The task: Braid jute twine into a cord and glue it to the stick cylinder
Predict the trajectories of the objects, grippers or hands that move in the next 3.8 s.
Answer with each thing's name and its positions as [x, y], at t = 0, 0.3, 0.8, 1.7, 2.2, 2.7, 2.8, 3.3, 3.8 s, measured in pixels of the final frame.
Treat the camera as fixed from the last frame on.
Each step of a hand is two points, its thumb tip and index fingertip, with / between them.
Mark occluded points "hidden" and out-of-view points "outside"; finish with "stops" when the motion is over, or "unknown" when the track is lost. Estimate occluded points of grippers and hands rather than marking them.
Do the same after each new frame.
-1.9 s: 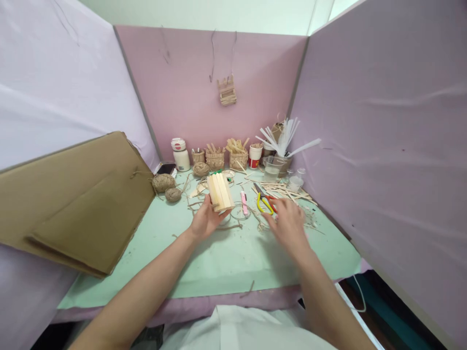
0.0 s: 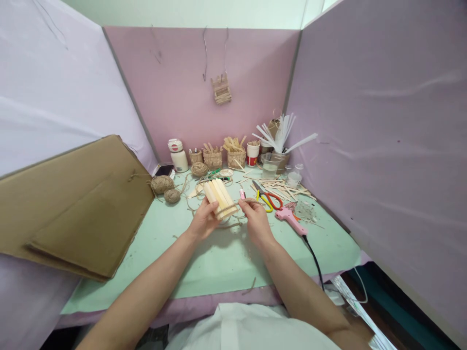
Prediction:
braided jute cord: [237, 204] [236, 205] [234, 214] [233, 210] [235, 209] stops
left hand: [220, 201]/[218, 188] [219, 202]/[219, 189] [218, 200]/[220, 189] [229, 210]/[223, 193] [228, 210]/[227, 197] [227, 207]/[227, 195] [226, 207]/[227, 195] [218, 207]/[229, 203] [219, 208]/[230, 201]

